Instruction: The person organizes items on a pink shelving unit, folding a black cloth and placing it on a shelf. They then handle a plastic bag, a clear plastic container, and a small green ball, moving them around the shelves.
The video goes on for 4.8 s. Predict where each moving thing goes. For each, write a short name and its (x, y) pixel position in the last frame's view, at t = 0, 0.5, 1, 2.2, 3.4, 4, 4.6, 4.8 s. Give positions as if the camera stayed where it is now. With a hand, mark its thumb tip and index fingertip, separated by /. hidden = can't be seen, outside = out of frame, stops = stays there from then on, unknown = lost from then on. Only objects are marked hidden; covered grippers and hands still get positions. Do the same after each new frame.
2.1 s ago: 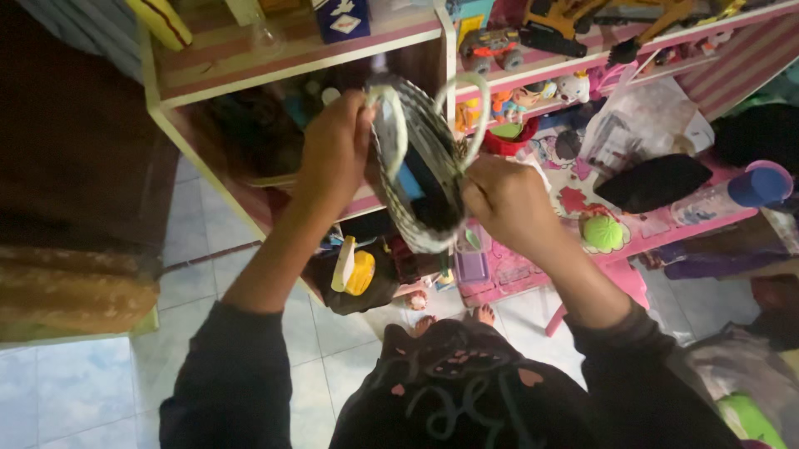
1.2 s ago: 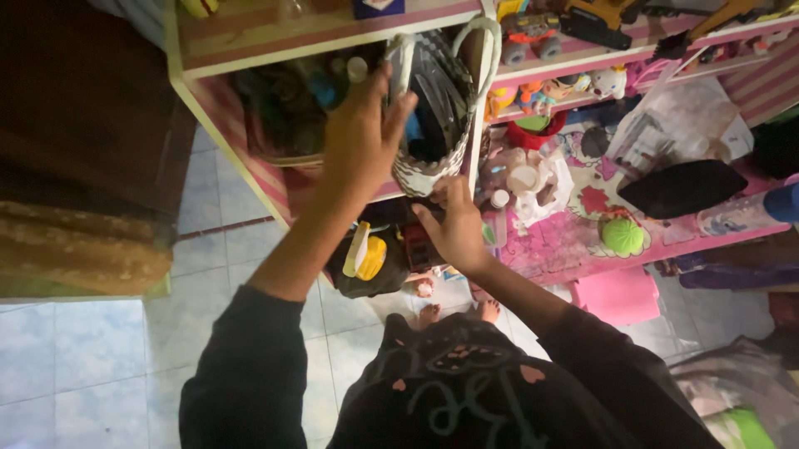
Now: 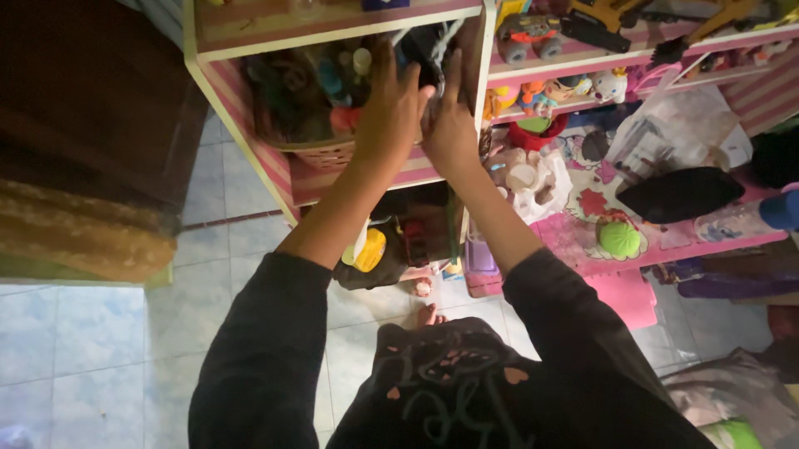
black and white woven bag: (427, 69) (430, 60) (393, 102) stops
plain black folded cloth: hidden hidden hidden (383, 201) (389, 234) (363, 274) (312, 287) (330, 288)
yellow spray bottle: (367, 248) (367, 248) (350, 259) (327, 256) (330, 250) stops
red toy car: (416, 241) (416, 241) (416, 241) (401, 231) hidden hidden hidden hidden
left hand: (431, 89)/(414, 66) (429, 110)/(426, 78) (355, 221)/(344, 207) (325, 245)/(311, 235) (361, 284)/(356, 289) (347, 281)/(341, 251) (300, 292)/(285, 268) (320, 297)/(303, 269)
right hand: (427, 101)/(468, 53) (419, 110)/(470, 64) (415, 239)/(415, 237) (388, 232)/(389, 233) (420, 260)/(420, 266) (441, 262)/(421, 262) (364, 168)/(363, 168) (380, 171)/(381, 164)

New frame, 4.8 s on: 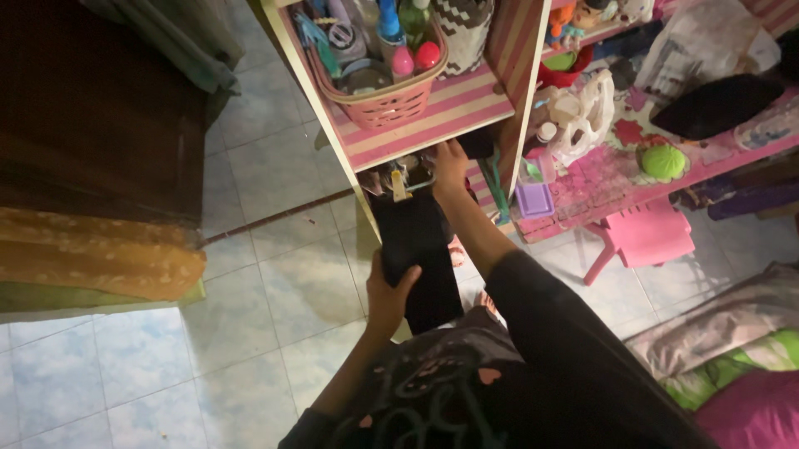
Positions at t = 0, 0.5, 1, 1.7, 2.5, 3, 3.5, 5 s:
plain black folded cloth: (418, 259) (472, 281) (516, 294) (501, 260) (512, 272) (496, 271) (451, 305) (474, 321)
plain black folded cloth: (476, 143) (503, 181) (586, 246) (552, 252) (581, 282) (521, 284) (460, 311) (477, 318)
left hand: (418, 266)/(393, 243) (463, 263)/(454, 253) (511, 245)/(495, 237) (499, 232)/(484, 215) (510, 250)/(495, 237) (489, 270)/(467, 250) (434, 303)/(425, 290) (470, 320)/(440, 294)
right hand: (439, 143)/(437, 136) (529, 189)/(512, 169) (600, 279)/(571, 258) (603, 300)/(614, 278) (586, 250)/(590, 248) (521, 253)/(528, 247) (482, 156)/(462, 167) (452, 189)/(463, 174)

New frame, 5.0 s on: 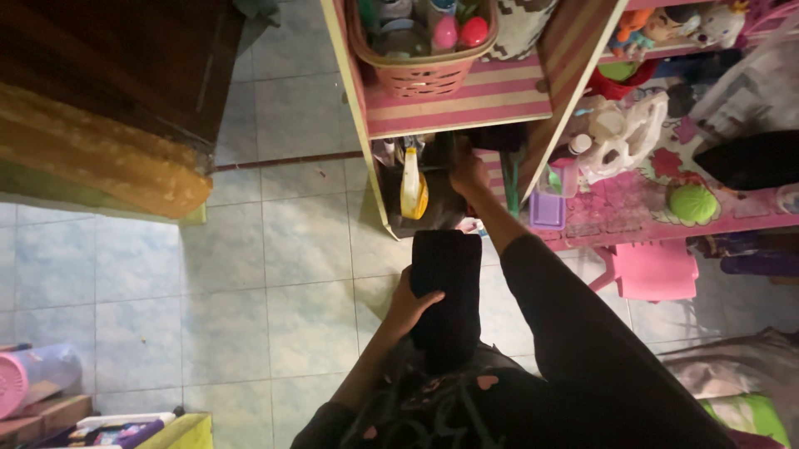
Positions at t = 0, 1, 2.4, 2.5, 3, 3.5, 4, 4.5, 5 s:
plain black folded cloth: (446, 297) (438, 294) (421, 291) (420, 291) (414, 286) (446, 290) (478, 276) (476, 286) (491, 333)
plain black folded cloth: (447, 294) (439, 294) (423, 292) (422, 291) (416, 286) (447, 290) hidden hidden hidden
black cloth with red and white logo: (497, 137) (497, 137) (497, 137) (497, 137) (497, 137) (535, 142) outside (558, 362) outside
left hand: (441, 295)/(417, 265) (433, 291)/(412, 266) (415, 290)/(395, 269) (413, 288)/(393, 268) (407, 284)/(387, 264) (441, 289)/(419, 257) (465, 244)/(462, 237) (473, 246)/(461, 228) (486, 280)/(476, 241)
right hand: (451, 163)/(464, 149) (507, 225)/(514, 225) (478, 148)/(488, 156) (483, 131)/(486, 150) (476, 143)/(497, 142) (514, 131)/(514, 130) (535, 236)/(528, 224) (547, 326)/(555, 310) (508, 287)/(506, 263)

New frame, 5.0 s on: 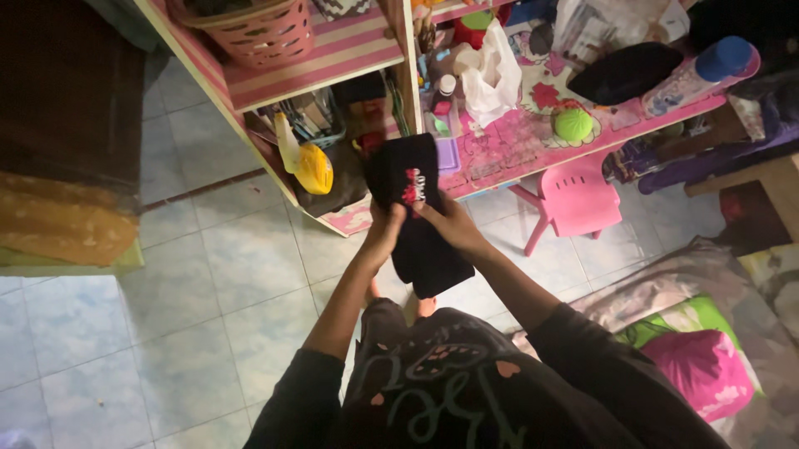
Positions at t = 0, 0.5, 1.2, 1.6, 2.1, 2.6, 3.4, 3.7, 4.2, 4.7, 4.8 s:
plain black folded cloth: (418, 256) (403, 250) (404, 260) (406, 228) (407, 240) (412, 221) (406, 236) (400, 221) (405, 237) (413, 231) (409, 230)
black cloth with red and white logo: (421, 212) (373, 210) (368, 201) (361, 169) (356, 194) (398, 223) (415, 247) (449, 240) (408, 256) (427, 251) (425, 250)
black cloth with red and white logo: (360, 89) (360, 89) (402, 90) (376, 83) (396, 182) (444, 208) (470, 224) (504, 223) (446, 243) (465, 233) (460, 234)
left hand: (401, 207)/(389, 179) (391, 226)/(394, 212) (392, 239)/(386, 228) (386, 201)/(395, 198) (395, 203)/(400, 202) (414, 208)/(386, 190) (399, 221)/(388, 195) (382, 207)/(374, 182) (396, 211)/(370, 193) (383, 207)/(378, 190) (378, 206)/(370, 190)
right hand: (418, 204)/(417, 189) (407, 162)/(410, 154) (401, 118)/(405, 118) (415, 119)/(410, 92) (463, 238)/(449, 215) (440, 198)/(446, 174) (478, 202)/(455, 197) (514, 198)/(489, 196) (446, 224)/(436, 218) (461, 205)/(453, 209) (463, 210)/(448, 204)

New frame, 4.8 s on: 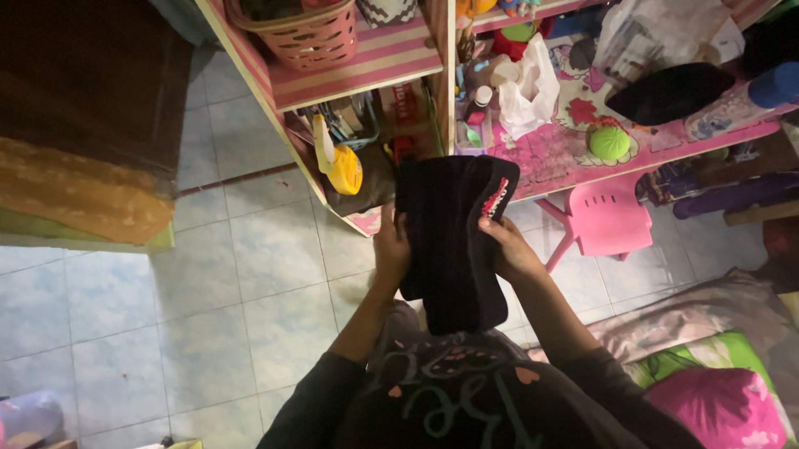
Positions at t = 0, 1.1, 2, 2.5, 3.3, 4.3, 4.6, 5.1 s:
plain black folded cloth: (432, 239) (403, 168) (419, 117) (408, 121) hidden hidden hidden hidden
black cloth with red and white logo: (462, 243) (414, 161) (423, 115) hidden hidden hidden hidden hidden
black cloth with red and white logo: (487, 241) (428, 157) (432, 114) hidden hidden hidden hidden hidden
left hand: (403, 214)/(396, 199) (392, 144)/(392, 146) (378, 75)/(384, 85) (371, 54)/(374, 61) (369, 87)/(368, 87) (463, 172)/(458, 177) (461, 161)/(459, 169) (527, 108)/(527, 79)
right hand: (487, 221)/(471, 216) (408, 141)/(435, 104) (429, 131)/(454, 102) (431, 96)/(417, 105) (402, 97)/(392, 100) (480, 157)/(475, 152) (492, 146)/(493, 140) (551, 60)/(557, 42)

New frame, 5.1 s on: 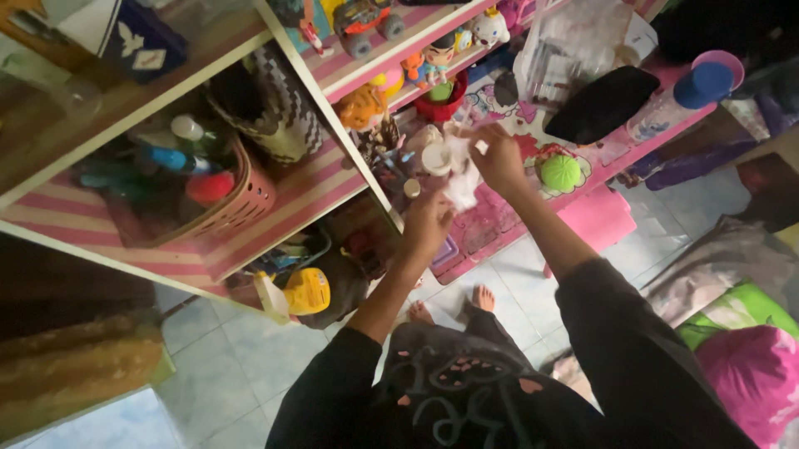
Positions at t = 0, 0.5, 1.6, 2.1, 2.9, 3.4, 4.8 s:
white plastic bag: (461, 175) (496, 179) (537, 174) (544, 177) (573, 205) (573, 202) (638, 217)
left hand: (455, 211)/(447, 184) (531, 201)/(504, 190) (556, 195)/(527, 167) (565, 192)/(540, 158) (609, 191)/(607, 168) (604, 168)/(588, 148) (597, 253)/(587, 248)
right hand: (472, 151)/(473, 133) (503, 160)/(504, 144) (586, 167)/(586, 162) (587, 169)/(574, 167) (541, 200)/(532, 194) (553, 206)/(546, 193) (654, 205)/(649, 206)

